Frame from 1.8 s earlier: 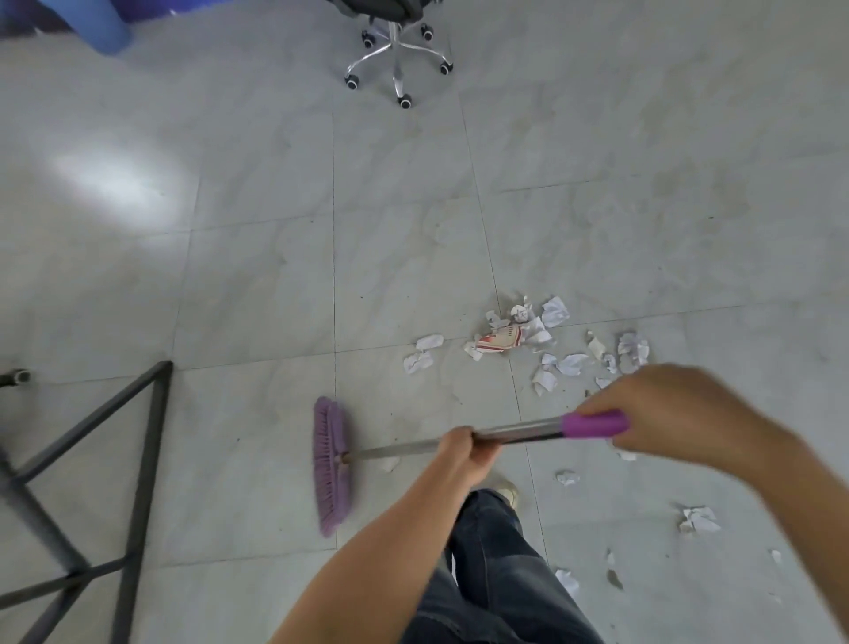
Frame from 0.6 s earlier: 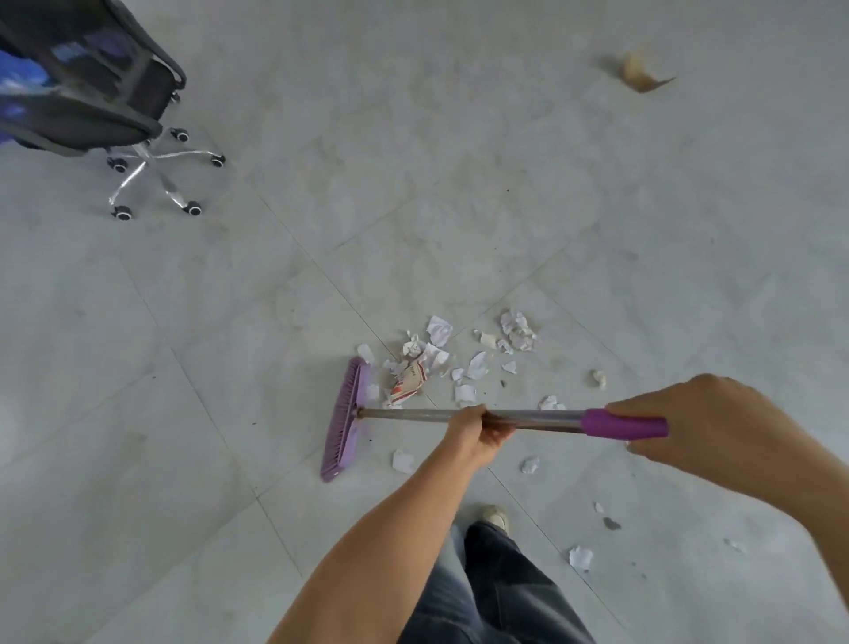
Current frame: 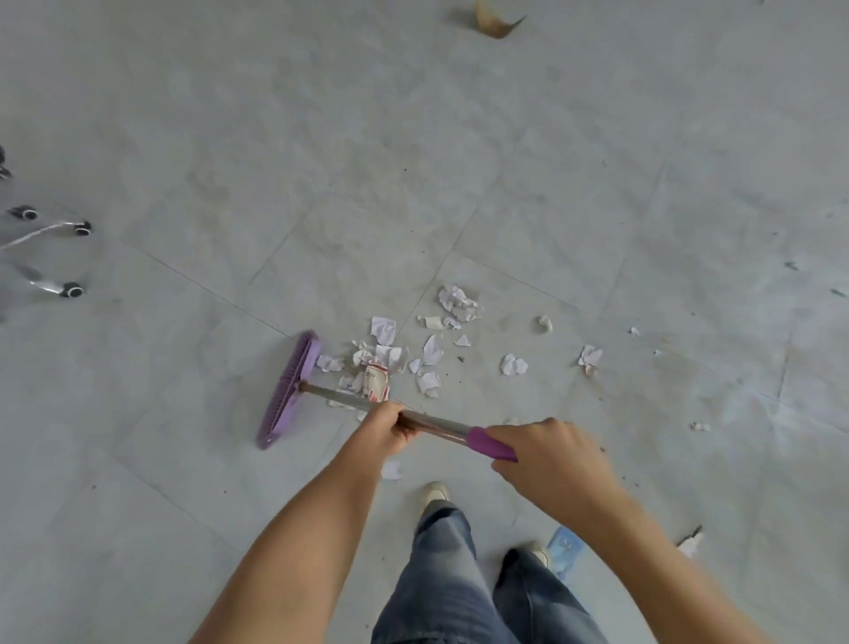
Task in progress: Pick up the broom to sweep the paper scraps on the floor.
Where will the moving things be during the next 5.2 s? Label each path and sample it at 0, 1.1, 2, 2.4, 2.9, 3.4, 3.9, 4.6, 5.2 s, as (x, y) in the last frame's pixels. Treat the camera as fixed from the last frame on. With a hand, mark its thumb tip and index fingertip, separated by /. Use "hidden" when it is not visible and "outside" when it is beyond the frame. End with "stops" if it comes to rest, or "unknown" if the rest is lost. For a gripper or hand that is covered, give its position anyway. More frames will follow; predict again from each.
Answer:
purple broom with metal handle: (365, 405) (581, 417) (691, 527) (542, 506) outside outside outside (818, 429) outside
pile of white and red-printed paper scraps: (387, 356) (387, 356) (519, 444) (512, 442) (512, 442) (587, 476) (602, 443) (602, 443) (636, 442)
left hand: (408, 411)/(412, 408) (583, 437)/(595, 433) (779, 605)/(807, 622) (578, 524)/(591, 533) (591, 642)/(595, 635) outside outside (781, 466)/(794, 465) outside
right hand: (501, 439)/(491, 430) (758, 550)/(725, 499) unknown

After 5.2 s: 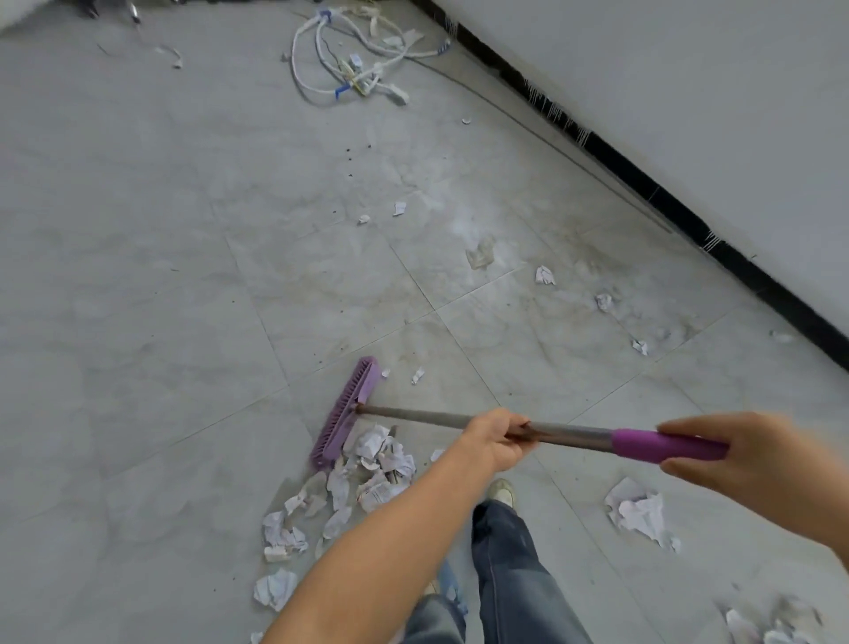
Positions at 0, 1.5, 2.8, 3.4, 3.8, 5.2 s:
purple broom with metal handle: (451, 421) (418, 94) (649, 157) (580, 157) (742, 177) outside
pile of white and red-printed paper scraps: (348, 489) hidden hidden hidden hidden (788, 176)
left hand: (526, 424)/(522, 419) (439, 142)/(443, 135) (667, 231)/(670, 218) (592, 210)/(598, 207) (779, 238)/(788, 226) (838, 286)/(845, 279)
right hand: (664, 481)/(642, 455) (467, 98)/(470, 108) (747, 123)/(769, 129) (672, 174)/(671, 178) outside outside

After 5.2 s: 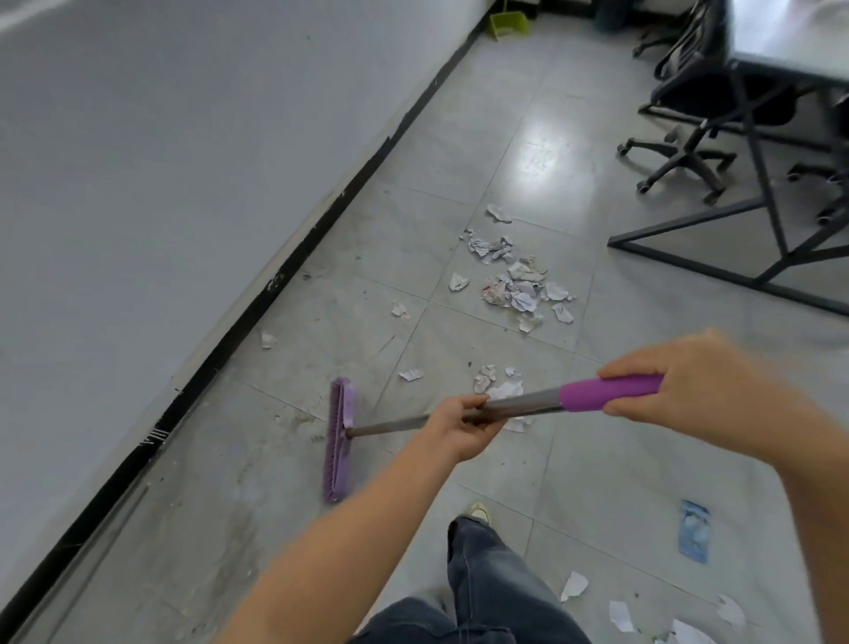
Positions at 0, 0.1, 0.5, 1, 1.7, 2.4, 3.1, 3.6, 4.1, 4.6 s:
purple broom with metal handle: (418, 422) (397, 409) (316, 356) (309, 241) (267, 230) (300, 175) (454, 132) (464, 65) (477, 87) (478, 127)
pile of white and beige paper scraps: (517, 281) (517, 281) (517, 281) (517, 281) (517, 281) (517, 281) (517, 281) (517, 281) (517, 281) (509, 128)
left hand: (494, 401)/(494, 401) (469, 392)/(468, 391) (368, 363)/(366, 357) (373, 255)/(368, 248) (328, 264)/(321, 256) (345, 211)/(344, 203) (505, 162)/(505, 157) (497, 113)/(494, 105) (483, 133)/(481, 125) (477, 180)/(475, 172)
right hand: (592, 392)/(578, 364) (557, 371)/(544, 351) (421, 315)/(413, 306) (383, 180)/(375, 172) (323, 198)/(331, 200) (352, 168)/(359, 172) (529, 69)/(535, 69) (501, 48)/(514, 48) (475, 84)/(482, 97) (470, 132)/(479, 142)

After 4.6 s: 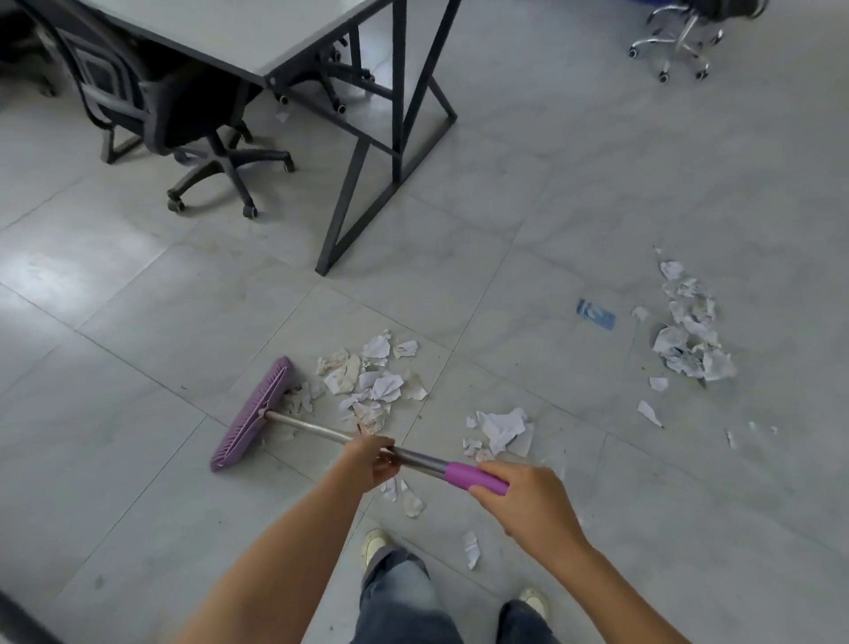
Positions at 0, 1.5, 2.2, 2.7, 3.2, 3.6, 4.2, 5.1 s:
purple broom with metal handle: (338, 436) outside outside outside outside (799, 496) (598, 421) (487, 305)
pile of white and beige paper scraps: (365, 382) (443, 434) (421, 393) stops
left hand: (394, 447)/(388, 448) (697, 618)/(706, 628) (687, 600)/(705, 623) (802, 458)/(824, 467) outside (672, 434)/(695, 442) (580, 371)/(594, 379) (492, 320)/(498, 326)
right hand: (467, 474)/(463, 455) outside outside outside outside outside (807, 243)/(795, 272) (638, 287)/(638, 291)

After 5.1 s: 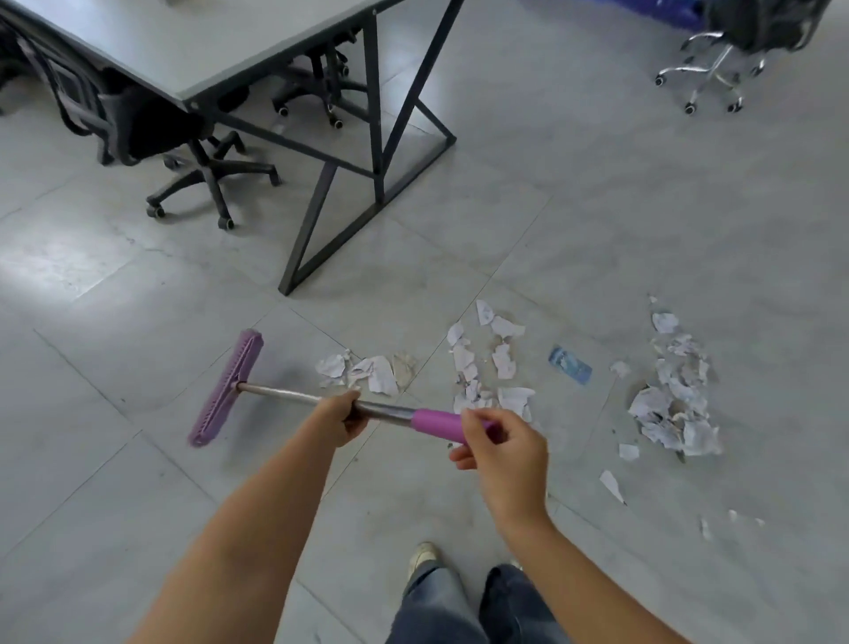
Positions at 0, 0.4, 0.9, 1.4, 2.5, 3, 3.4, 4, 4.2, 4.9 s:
purple broom with metal handle: (312, 398) (481, 395) outside outside (834, 426) (677, 276) (832, 277) outside (838, 264) (700, 408)
pile of white and beige paper scraps: (471, 365) (517, 360) (647, 431) (646, 418) (646, 418) (646, 418) (663, 348) (624, 419) stops
small blue wrapper: (570, 364) (570, 364) (570, 364) (570, 364) (570, 364) (570, 364) (810, 238) (635, 342) stops
large crumpled white paper: (515, 401) (515, 401) (682, 452) outside outside hidden hidden hidden hidden hidden
left hand: (362, 397)/(359, 408) (518, 407)/(521, 416) outside (810, 528)/(831, 542) (762, 390)/(781, 403) (660, 304)/(666, 311) (840, 316)/outside (848, 302)/outside (822, 307)/(828, 311) (607, 369)/(631, 384)
right hand: (464, 411)/(462, 417) (697, 410)/(698, 415) outside outside outside outside outside outside outside outside

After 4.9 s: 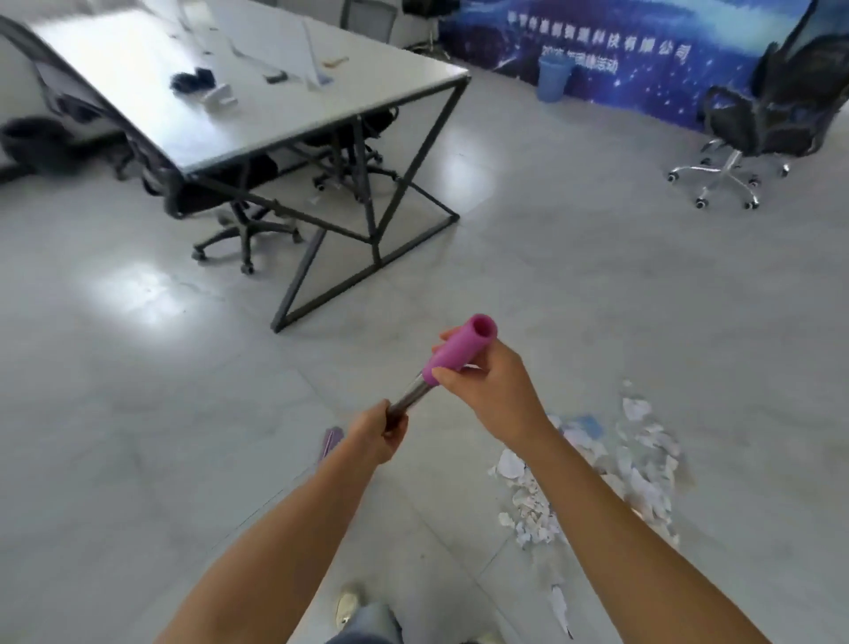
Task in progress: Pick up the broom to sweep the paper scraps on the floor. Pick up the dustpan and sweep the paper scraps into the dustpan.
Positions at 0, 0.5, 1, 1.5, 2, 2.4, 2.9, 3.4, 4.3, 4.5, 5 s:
purple broom with metal handle: (382, 422) outside outside outside outside outside outside outside outside outside outside
left hand: (385, 398)/(391, 410) outside outside outside outside outside outside outside outside outside outside
right hand: (427, 374)/(436, 337) outside outside outside outside outside outside outside outside outside outside

